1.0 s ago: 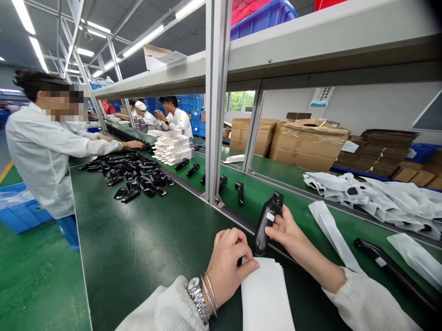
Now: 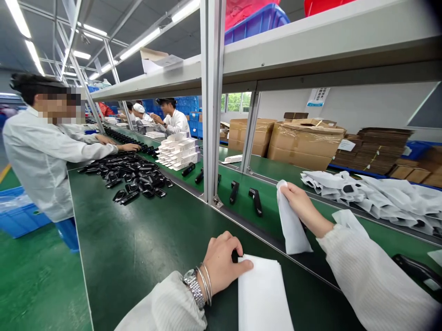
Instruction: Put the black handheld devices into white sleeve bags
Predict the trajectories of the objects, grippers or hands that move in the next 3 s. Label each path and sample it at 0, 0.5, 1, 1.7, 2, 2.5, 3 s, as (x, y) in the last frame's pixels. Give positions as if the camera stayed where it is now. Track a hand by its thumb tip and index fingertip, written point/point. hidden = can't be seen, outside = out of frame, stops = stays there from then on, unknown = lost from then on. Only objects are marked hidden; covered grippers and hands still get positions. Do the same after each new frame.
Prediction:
white sleeve bag: (291, 222) (334, 230) stops
black handheld device: (234, 191) (243, 193) (264, 221) hidden hidden hidden hidden
white sleeve bag: (264, 296) (262, 290) (264, 295) (244, 298) (279, 268) (280, 221) (280, 221)
black handheld device: hidden hidden hidden (224, 187) (224, 187) (224, 187) (237, 192)
left hand: (248, 262)/(241, 258) (251, 256)/(247, 264) (254, 259)/(253, 264) (245, 245)/(244, 251) (242, 242)/(239, 251) (247, 253)/(245, 261) (242, 250)/(247, 258)
right hand: (282, 187)/(282, 194) (237, 199)/(240, 196) (263, 226)/(273, 197) (250, 273)/(247, 282) (272, 212)/(274, 224) (258, 189)/(254, 184) (246, 194)/(243, 191)

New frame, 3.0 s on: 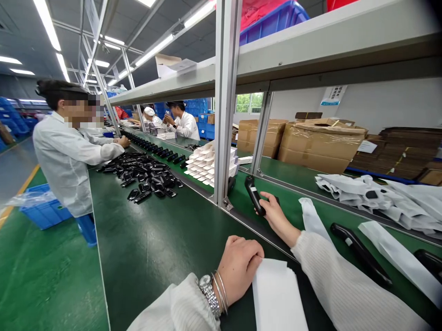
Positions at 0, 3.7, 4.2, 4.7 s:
left hand: (257, 256)/(263, 264) (263, 274)/(261, 266) stops

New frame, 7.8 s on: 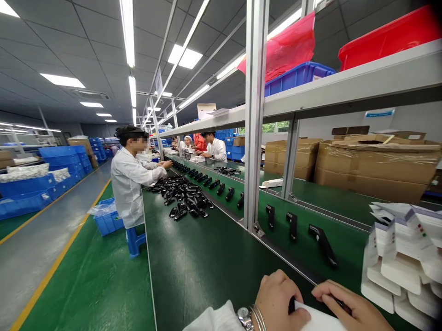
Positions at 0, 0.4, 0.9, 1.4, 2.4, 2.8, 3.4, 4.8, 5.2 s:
black handheld device: (292, 225) (303, 226) (335, 254) hidden hidden hidden hidden hidden hidden
white sleeve bag: (321, 322) outside outside outside outside stops
black handheld device: hidden (274, 209) (274, 209) (274, 209) (296, 228) (319, 272) hidden hidden hidden
white sleeve bag: hidden hidden hidden hidden (316, 309) (322, 311) (336, 311) outside outside
black handheld device: hidden hidden hidden hidden hidden hidden (274, 214) (325, 263) hidden
left hand: (306, 317)/(300, 304) (305, 292)/(304, 306) (312, 296)/(314, 306) (308, 279)/(311, 291) (301, 298)/(301, 302) (318, 305)/(313, 307) (292, 277)/(295, 285) (315, 303)/(313, 305) (309, 285)/(309, 293)
right hand: (319, 295)/(313, 299) (298, 227)/(304, 219) (333, 257)/(343, 231) (317, 296)/(312, 309) (296, 228)/(300, 218) (316, 275)/(325, 247) (315, 252)/(317, 265) (325, 276)/(335, 236) (318, 286)/(302, 290)

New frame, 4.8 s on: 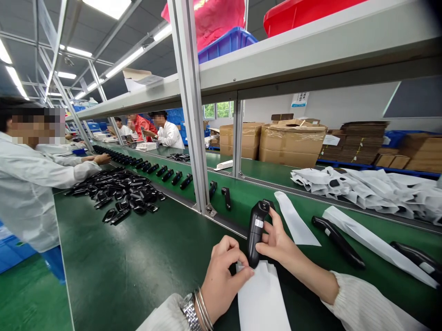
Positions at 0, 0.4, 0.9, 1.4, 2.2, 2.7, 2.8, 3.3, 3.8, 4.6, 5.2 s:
white sleeve bag: (262, 299) (251, 301) (270, 216) (297, 206) (297, 206) (297, 206) (297, 206) (297, 206) (297, 206) (297, 206) hidden
black handheld device: (213, 189) (213, 189) (213, 189) (232, 194) hidden hidden hidden hidden hidden hidden hidden
white sleeve bag: hidden hidden (262, 298) (261, 293) (251, 299) (261, 210) (303, 216) stops
black handheld device: hidden hidden hidden hidden (215, 193) (215, 193) (215, 193) (218, 197) (247, 233) hidden hidden
white sleeve bag: hidden hidden hidden hidden hidden (261, 301) (260, 299) (253, 293) (258, 300) (248, 206) (292, 225)
white sleeve bag: hidden hidden hidden hidden hidden hidden hidden hidden hidden (260, 300) (250, 276)
left hand: (250, 269)/(247, 272) (244, 257)/(243, 264) (244, 273)/(239, 267) (242, 258)/(246, 270) (240, 250)/(241, 259) (242, 266)/(240, 266) (240, 262)/(240, 268) (240, 261)/(243, 268) (248, 268)/(245, 270) (244, 273)/(239, 269) (243, 270)/(242, 272)
right hand: (256, 244)/(265, 206) (248, 256)/(239, 263) (265, 189)/(266, 191) (229, 197)/(230, 195) (248, 279)/(243, 281) (255, 187)/(253, 187) (241, 194)/(237, 185) (227, 200)/(226, 194) (254, 239)/(261, 209) (250, 183)/(248, 180) (222, 195)/(221, 191)

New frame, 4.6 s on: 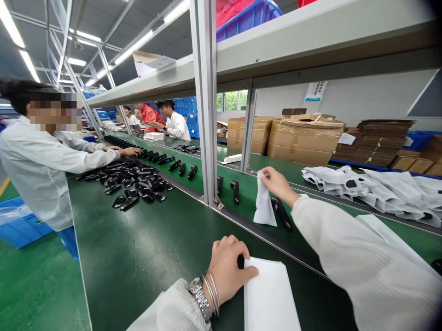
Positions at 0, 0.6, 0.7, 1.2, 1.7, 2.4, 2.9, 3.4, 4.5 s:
white sleeve bag: (264, 200) (322, 224) stops
black handheld device: (220, 185) (226, 186) (235, 185) (263, 232) hidden hidden hidden hidden hidden
white sleeve bag: (269, 296) (260, 271) (262, 271) (263, 300) (260, 303) (265, 202) stops
black handheld device: hidden hidden hidden hidden hidden hidden (216, 191) (216, 191) (255, 197)
white sleeve bag: hidden hidden hidden hidden hidden (263, 286) (263, 286) (263, 286) (270, 293)
left hand: (253, 268)/(248, 263) (252, 265)/(252, 267) (252, 267)/(252, 268) (257, 270)/(253, 268) (246, 245)/(247, 253) (243, 248)/(245, 254) (244, 259)/(246, 260) (245, 264)/(247, 263) (248, 254)/(253, 264)
right hand: (261, 177)/(259, 174) (230, 188)/(229, 184) (237, 190)/(240, 181) (260, 238)/(271, 206) (253, 261)/(258, 271) (259, 203)/(252, 200) (258, 234)/(253, 238) (257, 238)/(252, 241) (255, 198)/(256, 189)

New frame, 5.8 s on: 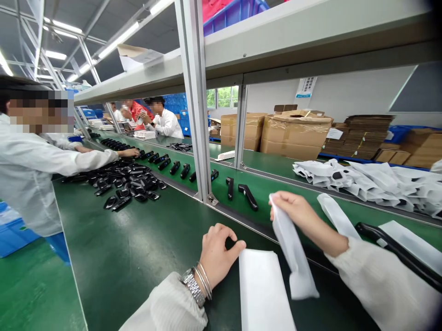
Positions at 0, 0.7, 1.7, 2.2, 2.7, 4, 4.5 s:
white sleeve bag: (294, 248) (331, 215) (331, 215) (331, 215) (331, 215) hidden hidden
black handheld device: (230, 188) (240, 189) hidden hidden hidden hidden hidden
white sleeve bag: (264, 291) (260, 277) (266, 267) (261, 196) stops
white sleeve bag: hidden hidden hidden (263, 281) (259, 277) (266, 251) (258, 190)
black handheld device: hidden hidden hidden hidden hidden (210, 186) (221, 186)
left hand: (242, 244)/(238, 246) (242, 246)/(246, 256) (238, 235)/(238, 244) (247, 256)/(248, 255) (242, 247)/(246, 254) (233, 237)/(234, 242) (243, 251)/(240, 259)
right hand: (271, 198)/(271, 208) (235, 190)/(238, 183) (256, 225)/(257, 233) (240, 182)/(236, 174) (234, 186)/(234, 177) (250, 207)/(253, 216) (225, 192)/(225, 185)

